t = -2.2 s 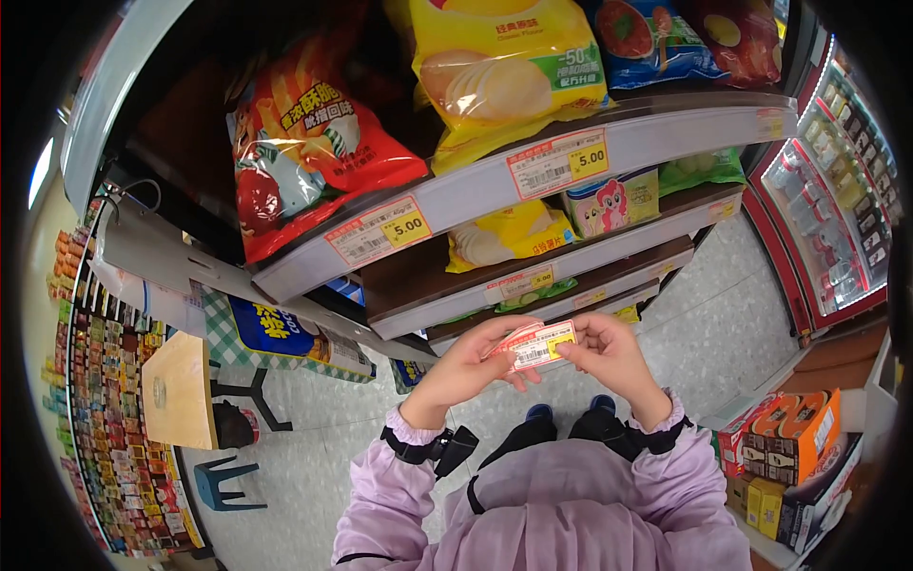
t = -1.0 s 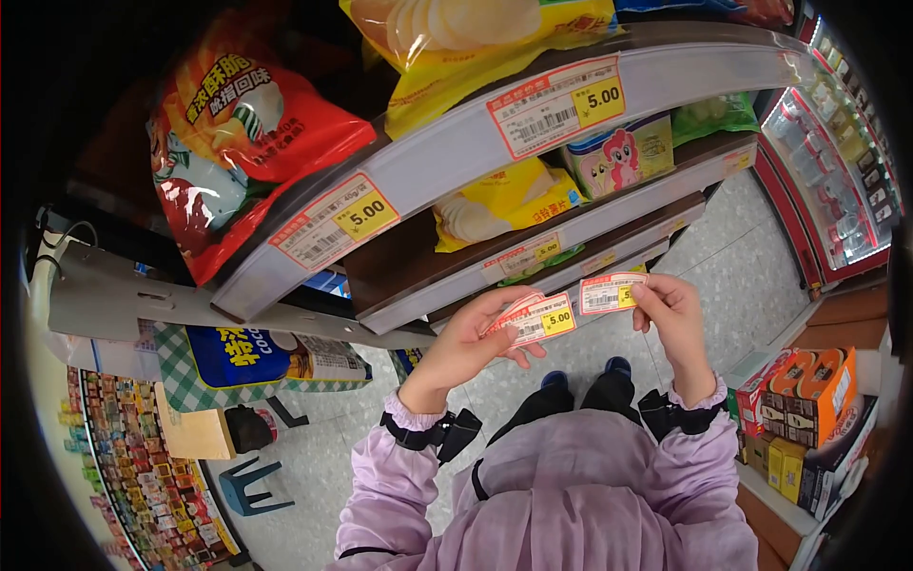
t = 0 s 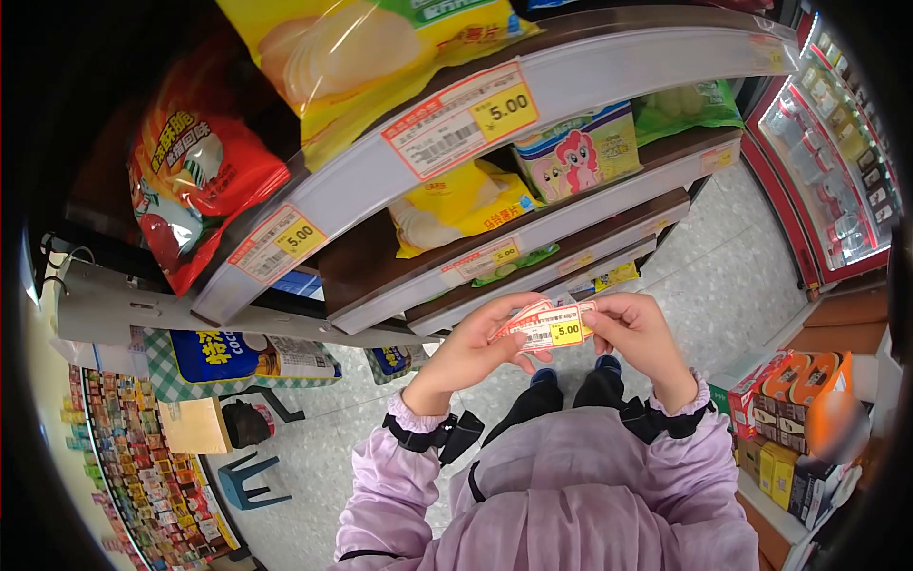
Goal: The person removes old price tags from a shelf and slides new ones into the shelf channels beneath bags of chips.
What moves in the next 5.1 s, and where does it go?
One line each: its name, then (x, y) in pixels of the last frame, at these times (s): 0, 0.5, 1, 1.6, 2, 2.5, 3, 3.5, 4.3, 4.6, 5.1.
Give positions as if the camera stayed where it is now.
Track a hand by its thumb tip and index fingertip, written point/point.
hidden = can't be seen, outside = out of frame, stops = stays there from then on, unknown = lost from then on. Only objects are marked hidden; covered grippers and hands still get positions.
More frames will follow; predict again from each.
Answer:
stack of price tags: (531, 320) (583, 307) (606, 299) (613, 298) (634, 296) (625, 312) (583, 318) (549, 327) (575, 318) (587, 310) (594, 311)
5.00 price tag: (551, 328) (600, 317) (622, 306) (630, 302) (649, 298) (634, 315) (620, 301) (582, 332) (599, 326) (609, 319) (615, 321)
left hand: (528, 337)/(544, 297) (582, 326)/(593, 287) (610, 319)/(618, 279) (619, 318)/(620, 277) (640, 314)/(638, 277) (628, 305)/(626, 301) (582, 314)/(590, 290) (557, 339)/(560, 333) (588, 329)/(586, 328) (598, 321)/(596, 323) (604, 321)/(603, 321)
right hand: (586, 318)/(578, 317) (621, 313)/(614, 306) (645, 299)/(636, 299) (652, 291)/(646, 287) (664, 282)/(661, 279) (647, 299)/(646, 292) (640, 291)/(639, 288) (601, 323)/(600, 319) (623, 325)/(621, 323) (631, 319)/(630, 317) (635, 321)/(634, 320)

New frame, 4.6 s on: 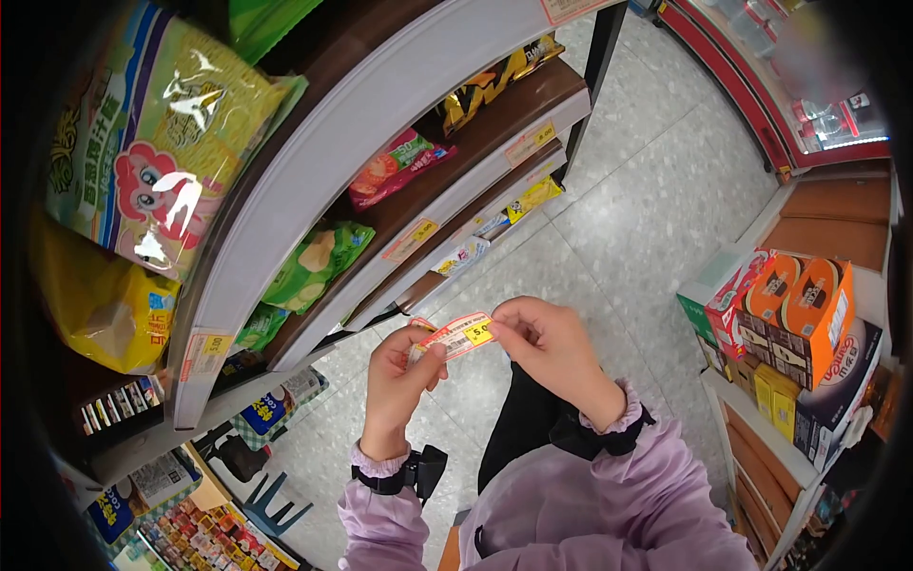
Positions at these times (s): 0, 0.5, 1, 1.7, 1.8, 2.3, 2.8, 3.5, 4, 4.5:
stack of price tags: (421, 330) (440, 321) (423, 332) (398, 421) (386, 426) (309, 460) (295, 462) (254, 459) (207, 451) (141, 444)
5.00 price tag: (459, 337) (479, 328) (482, 335) (498, 422) (492, 429) (430, 467) (390, 471) (290, 475) (230, 465) (157, 440)
left hand: (443, 345)/(443, 345) (460, 333)/(461, 330) (450, 346)/(451, 344) (447, 445)/(443, 433) (439, 453)/(436, 439) (365, 493)/(374, 478) (335, 488)/(343, 477) (277, 476)/(278, 464) (230, 466)/(227, 456) (159, 451)/(154, 449)
right hand: (497, 329)/(497, 324) (513, 322)/(513, 317) (531, 318)/(530, 312) (554, 414)/(553, 392) (549, 425)/(549, 402) (507, 446)/(508, 421) (455, 459)/(455, 442) (292, 468)/(286, 453) (221, 464)/(223, 455) (154, 425)/(150, 421)

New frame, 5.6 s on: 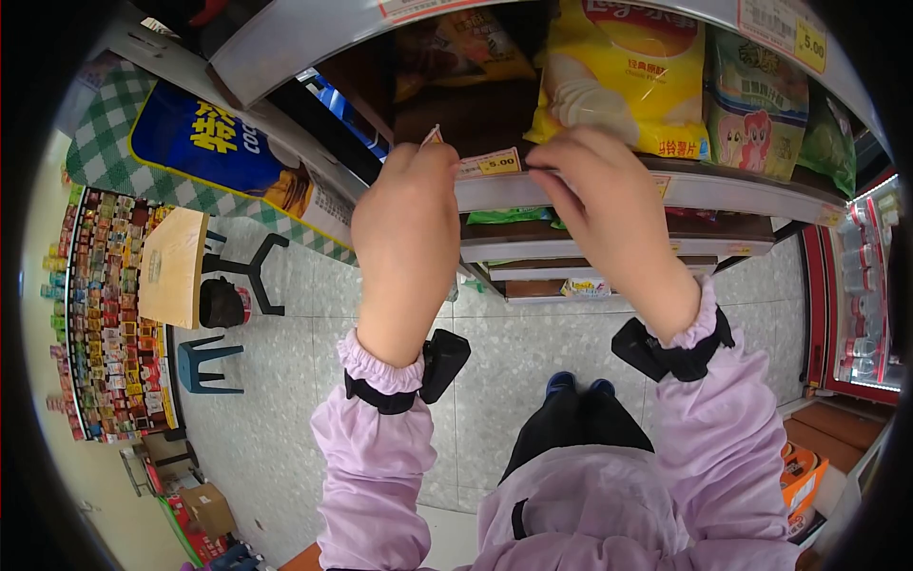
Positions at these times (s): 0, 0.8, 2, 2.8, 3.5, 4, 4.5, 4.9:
stack of price tags: (432, 138) (441, 137) (439, 150) (430, 158) (601, 311) (687, 331) (721, 320) (755, 308)
5.00 price tag: (486, 166) (497, 169) (486, 186) (477, 196) (470, 196) stops
8.00 price tag: hidden hidden hidden hidden (615, 320) (698, 339) (732, 332) (766, 324)
left hand: (448, 167)/(446, 161) (458, 169)/(457, 161) (452, 184)/(452, 177) (450, 189)/(446, 185) (611, 340)/(619, 205) (684, 350)/(697, 322) (718, 339)/(725, 310) (754, 329)/(755, 297)
right hand: (556, 187)/(542, 157) (550, 224)/(541, 197) (546, 212)/(535, 196) (519, 195)/(511, 183) (640, 321)/(644, 300) (723, 334)/(719, 334) (760, 330)/(755, 331) (786, 324)/(781, 314)

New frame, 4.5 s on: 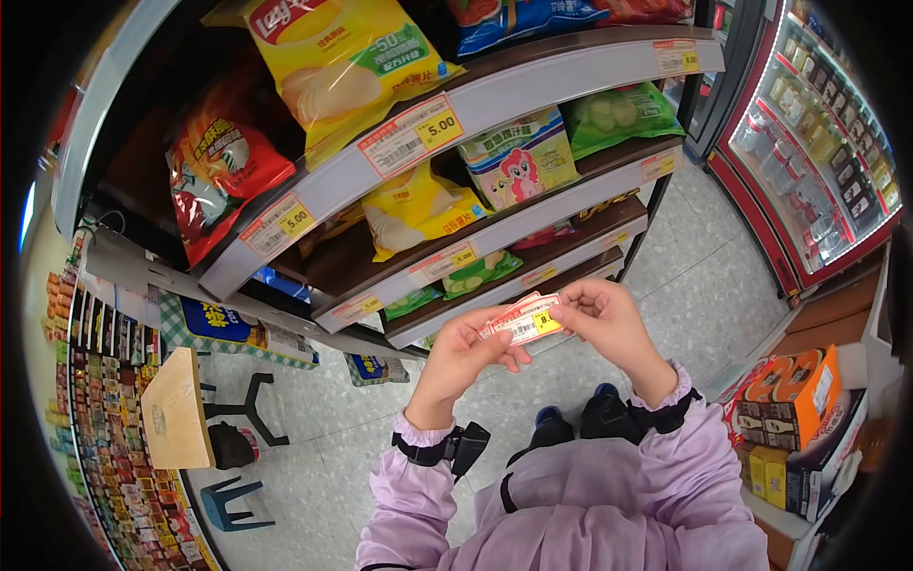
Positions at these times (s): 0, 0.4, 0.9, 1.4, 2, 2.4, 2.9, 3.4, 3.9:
stack of price tags: (514, 318) (549, 295) (589, 275) (589, 279) (573, 301) (559, 323) (535, 337) (518, 354) (509, 352)
8.00 price tag: (529, 321) (569, 300) (608, 278) (607, 282) (590, 303) (577, 326) (551, 340) (530, 357) (521, 356)
left hand: (510, 332)/(523, 309) (549, 311)/(554, 286) (591, 287)/(590, 268) (589, 293)/(590, 273) (575, 314)/(575, 296) (557, 336)/(561, 317) (532, 349)/(541, 335) (515, 364)/(523, 350) (503, 366)/(512, 347)
right hand: (554, 308)/(556, 310) (590, 290)/(588, 284) (627, 265)/(620, 263) (628, 271)/(623, 268) (615, 297)/(609, 293) (598, 320)/(592, 318) (571, 334)/(569, 332) (551, 352)/(549, 350) (544, 351)/(544, 347)

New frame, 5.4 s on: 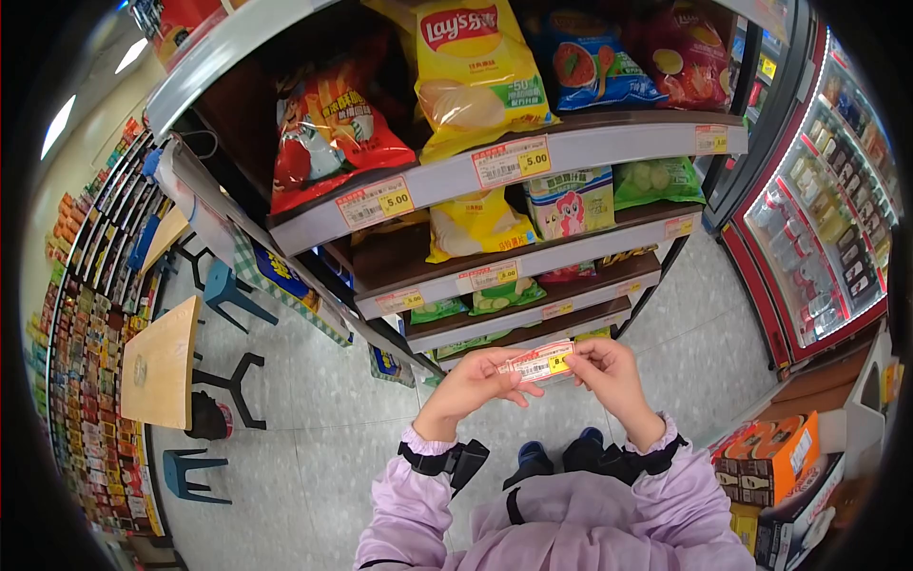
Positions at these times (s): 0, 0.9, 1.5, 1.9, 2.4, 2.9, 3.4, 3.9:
stack of price tags: (531, 361) (539, 359) (549, 352) (540, 362) (546, 369) (546, 369) (555, 356) (547, 350)
8.00 price tag: (545, 363) (554, 361) (563, 355) (551, 364) (556, 369) (558, 370) (567, 358) (561, 352)
left hand: (523, 376)/(538, 354) (531, 373)/(547, 352) (545, 367)/(557, 351) (539, 372)/(546, 363) (544, 375)/(551, 367) (545, 375)/(553, 369) (554, 366)/(565, 356) (544, 360)/(556, 352)
right hand: (568, 361)/(568, 357) (578, 359)/(576, 354) (583, 351)/(586, 350) (567, 361)/(567, 360) (568, 362)/(566, 360) (570, 364)/(570, 364) (588, 352)/(586, 351) (582, 345)/(578, 345)

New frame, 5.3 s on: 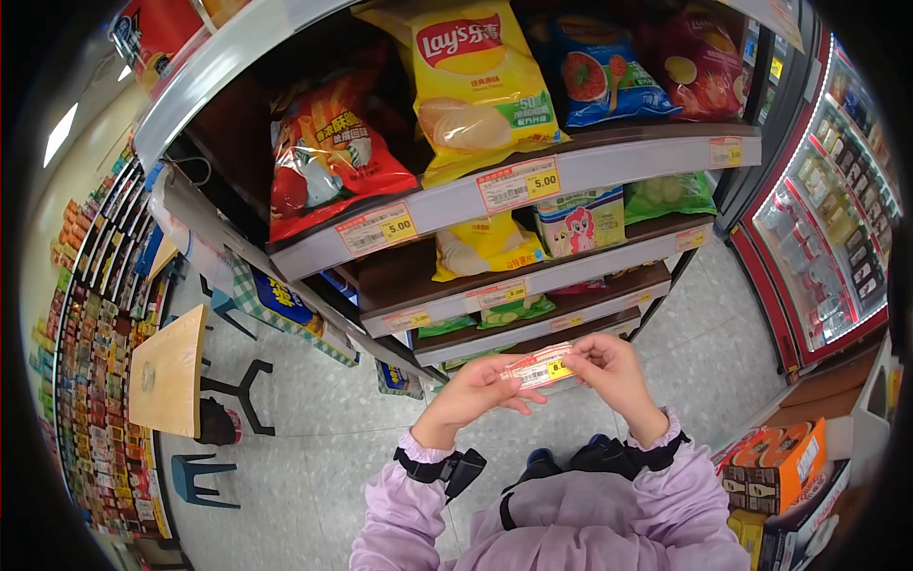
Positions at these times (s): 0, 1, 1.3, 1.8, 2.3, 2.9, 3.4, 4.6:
stack of price tags: (531, 365) (533, 375) (542, 372) (551, 370) (560, 363) (566, 353) (579, 358) (553, 380)
8.00 price tag: (546, 367) (547, 375) (561, 372) (578, 368) (609, 349) (609, 341) (627, 327) (570, 353)
left hand: (523, 381)/(540, 361) (524, 383)/(542, 372) (532, 379)/(549, 368) (552, 378)/(562, 364) (557, 374)/(565, 358) (568, 362)/(575, 352) (570, 366)/(575, 357) (549, 392)/(567, 351)
right hand: (567, 359)/(568, 357) (566, 367)/(566, 368) (582, 365)/(576, 362) (598, 362)/(594, 359) (627, 340)/(622, 339) (627, 334)/(623, 333) (647, 323)/(639, 322) (582, 369)/(583, 362)

